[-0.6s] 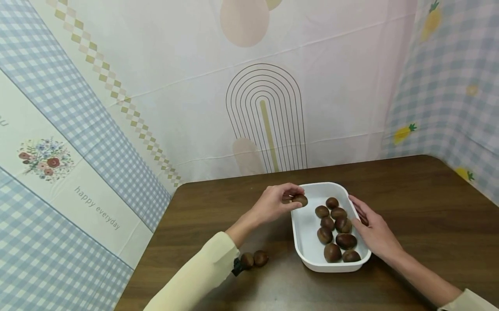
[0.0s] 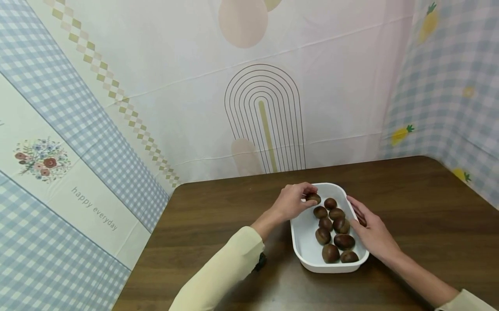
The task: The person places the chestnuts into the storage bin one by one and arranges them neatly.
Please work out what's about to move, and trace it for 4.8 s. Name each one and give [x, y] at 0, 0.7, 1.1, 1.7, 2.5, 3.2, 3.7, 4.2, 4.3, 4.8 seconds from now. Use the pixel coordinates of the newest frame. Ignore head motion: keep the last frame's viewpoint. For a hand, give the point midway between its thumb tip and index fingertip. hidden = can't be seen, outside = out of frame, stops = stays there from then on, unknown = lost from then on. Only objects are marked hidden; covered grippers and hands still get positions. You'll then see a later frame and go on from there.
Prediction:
left hand: [318, 196] [321, 199] [322, 198] [321, 197] [309, 192] [269, 215] [244, 238] [230, 251] stops

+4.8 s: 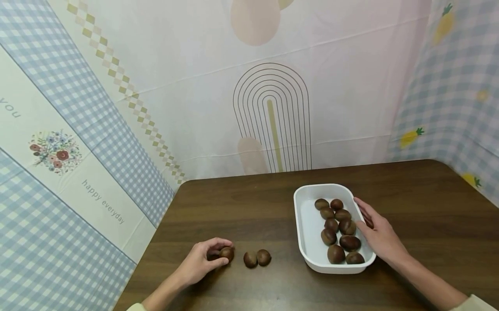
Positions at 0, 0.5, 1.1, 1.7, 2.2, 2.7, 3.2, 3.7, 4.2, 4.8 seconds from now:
brown chestnut: [227, 253] [229, 241] [262, 226] [307, 235] [321, 247] [324, 255] [326, 258] stops
left hand: [233, 252] [236, 240] [269, 226] [315, 236] [330, 250] [330, 256] [332, 260] [324, 243] [290, 221] [262, 231]

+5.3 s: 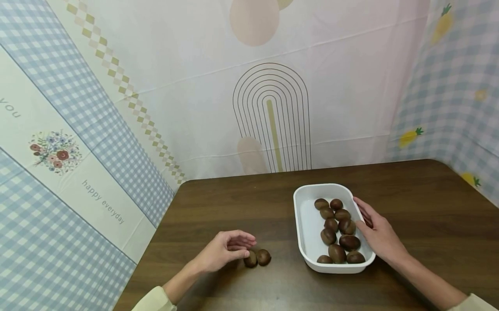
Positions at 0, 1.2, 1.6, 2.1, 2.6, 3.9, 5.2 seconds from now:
brown chestnut: [250, 259] [250, 260] [248, 255] [252, 237] [273, 229] [311, 237] [321, 244]
left hand: [254, 246] [254, 258] [251, 253] [256, 236] [276, 228] [315, 236] [324, 244]

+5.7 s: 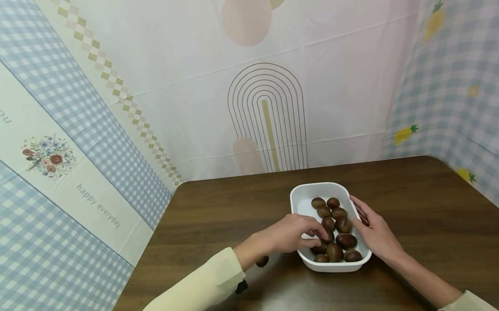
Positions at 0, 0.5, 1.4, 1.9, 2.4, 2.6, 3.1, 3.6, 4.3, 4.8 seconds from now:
brown chestnut: [262, 261] [262, 261] [262, 256] [261, 256] [261, 256] [261, 256] [263, 249] [271, 237] [292, 227] [305, 225]
left hand: [323, 240] [292, 225] [266, 252] [265, 255] [266, 256] [266, 255] [268, 248] [276, 236] [297, 227] [309, 225]

